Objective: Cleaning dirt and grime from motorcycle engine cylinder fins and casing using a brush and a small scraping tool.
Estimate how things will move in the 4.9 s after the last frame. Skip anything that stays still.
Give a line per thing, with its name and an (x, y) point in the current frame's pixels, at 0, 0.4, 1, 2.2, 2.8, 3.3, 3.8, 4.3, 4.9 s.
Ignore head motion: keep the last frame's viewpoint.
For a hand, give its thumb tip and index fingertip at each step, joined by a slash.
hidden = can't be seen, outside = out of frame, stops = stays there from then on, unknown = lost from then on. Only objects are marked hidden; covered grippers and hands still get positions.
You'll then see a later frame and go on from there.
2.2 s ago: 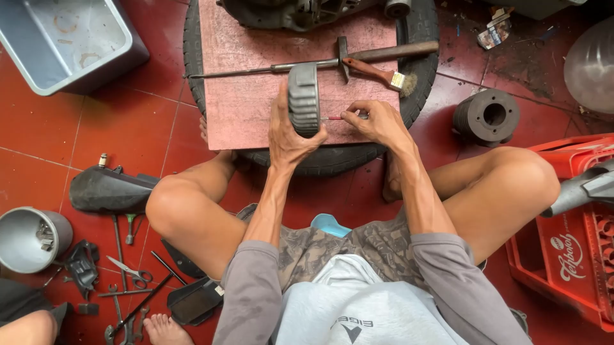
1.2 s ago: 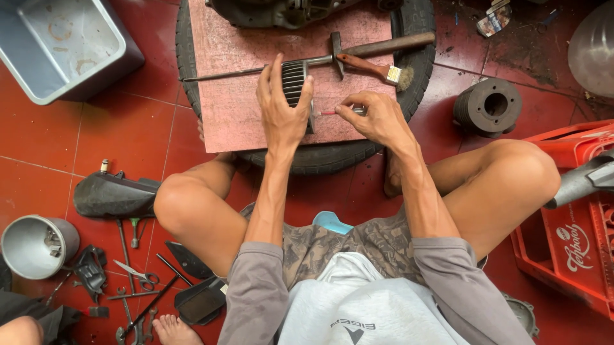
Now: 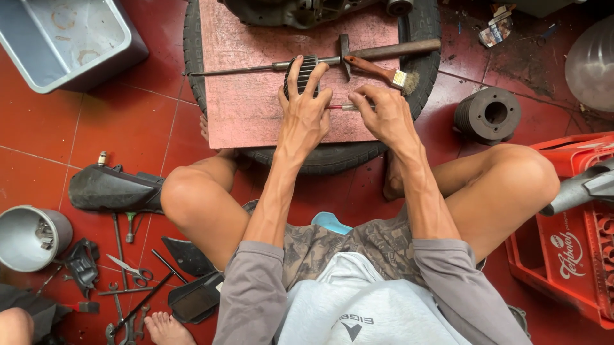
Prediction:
left hand: (322, 106)/(324, 105) (321, 104)/(324, 105) (320, 104)/(324, 104) (321, 103)/(324, 104) (324, 130)/(294, 62) (325, 107)/(297, 64) (323, 95)/(313, 56) (326, 122)/(331, 96) (325, 104)/(328, 97)
right hand: (354, 97)/(356, 96) (350, 101)/(356, 100) (348, 106)/(353, 98) (348, 99)/(355, 103) (348, 104)/(355, 109) (354, 101)/(358, 108) (353, 105)/(352, 91) (355, 115)/(350, 102) (350, 101)/(358, 92)

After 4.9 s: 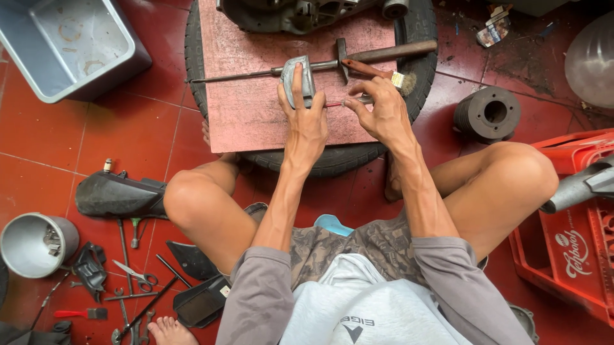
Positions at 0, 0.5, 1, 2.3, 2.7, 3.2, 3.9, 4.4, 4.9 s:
small red-shafted screwdriver: (347, 103) (347, 104) (346, 102) (347, 107) (346, 110) (342, 112) (346, 120) (348, 110) (345, 97)
left hand: (322, 107)/(325, 100) (320, 107)/(325, 100) (321, 107)/(326, 97) (320, 108)/(326, 101) (320, 110)/(326, 99) (322, 125)/(284, 97) (312, 94)/(270, 72) (310, 93)/(300, 53) (317, 102)/(319, 93)
right hand: (346, 103)/(354, 94) (344, 101)/(356, 102) (343, 102)/(347, 98) (344, 108)/(351, 104) (342, 109)/(353, 115) (343, 113)/(350, 117) (346, 123)/(359, 130) (341, 112)/(355, 116) (341, 103)/(346, 95)

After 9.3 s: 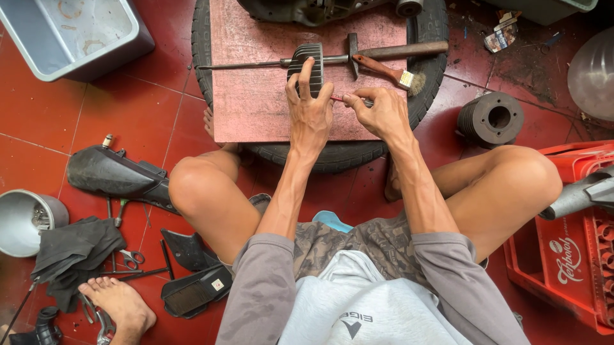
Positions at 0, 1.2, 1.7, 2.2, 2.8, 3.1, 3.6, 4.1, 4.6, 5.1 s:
finned metal cylinder head: (307, 76) (309, 76) (332, 88) (331, 103) (335, 106) (334, 101) (323, 101) (326, 98) (330, 89) (329, 87)
small red-shafted screwdriver: (351, 102) (353, 86) (381, 75) (374, 84) (377, 87) (362, 99) (366, 88) (358, 100) (352, 109) (352, 109)
left hand: (328, 95)/(330, 91) (334, 102)/(305, 77) (345, 109)/(327, 74) (340, 121)/(327, 89) (330, 113)/(321, 66) (316, 99)/(316, 103) (325, 99)/(315, 112) (325, 87)/(327, 56) (362, 83)/(345, 71) (349, 81)/(345, 64)
right hand: (348, 98)/(354, 100) (334, 89)/(334, 88) (367, 73)/(366, 74) (353, 86)/(363, 97) (355, 94)/(364, 106) (334, 103)/(348, 113) (370, 72)/(366, 67) (343, 96)/(347, 92) (371, 66)/(379, 60) (375, 58)/(383, 58)

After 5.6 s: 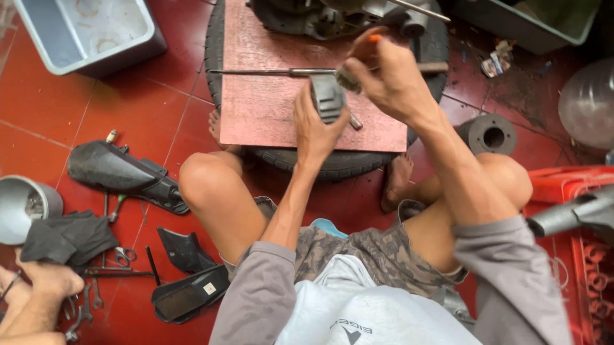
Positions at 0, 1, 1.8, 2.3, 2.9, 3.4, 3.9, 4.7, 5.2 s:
orange-handled paintbrush: (361, 59) (340, 109) (385, 46) (365, 46) (383, 90) (374, 135) (364, 156) (371, 126) (372, 124)
left hand: (348, 110)/(308, 79) (348, 128)/(315, 87) (348, 126)/(317, 88) (345, 130)/(316, 90) (349, 122)/(325, 83) (323, 100)/(327, 85) (322, 95)/(325, 84) (319, 99)/(324, 91) (319, 100)/(324, 90)
right hand: (348, 67)/(353, 55) (331, 116)/(324, 111) (377, 45)/(384, 39) (356, 49)/(362, 43) (369, 88)/(375, 84) (372, 128)/(375, 130) (368, 153)/(368, 155) (383, 121)/(378, 122) (381, 119)/(377, 122)

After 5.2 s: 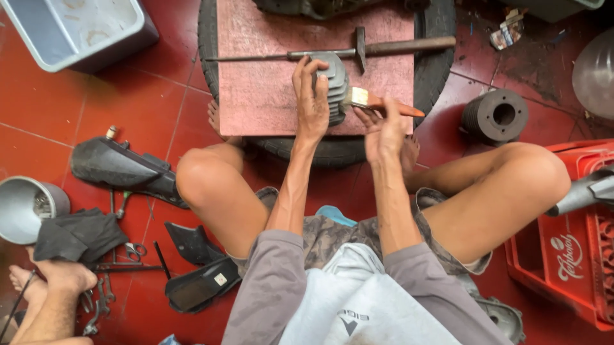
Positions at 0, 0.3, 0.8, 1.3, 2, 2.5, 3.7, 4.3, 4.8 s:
finned metal cylinder head: (328, 89) (331, 91) (333, 93) (334, 95) (321, 89) (317, 90) (320, 89) (317, 91) (316, 92)
orange-handled paintbrush: (379, 103) (375, 109) (384, 118) (380, 117) (349, 121) (355, 113) (370, 105) (377, 108) (359, 100)
left hand: (323, 79)/(328, 68) (321, 84)/(330, 70) (325, 88)/(332, 74) (327, 89)/(333, 75) (302, 78)/(310, 70) (299, 76)/(305, 68) (306, 72)/(313, 65) (299, 75)/(308, 68) (300, 78)/(307, 69)
right hand: (387, 99)/(383, 101) (378, 100)/(371, 107) (392, 112)/(387, 119) (381, 108)/(382, 111) (337, 122)/(338, 117) (339, 113)/(342, 110) (362, 101)/(364, 101) (370, 110)/(376, 103) (355, 100)/(360, 97)

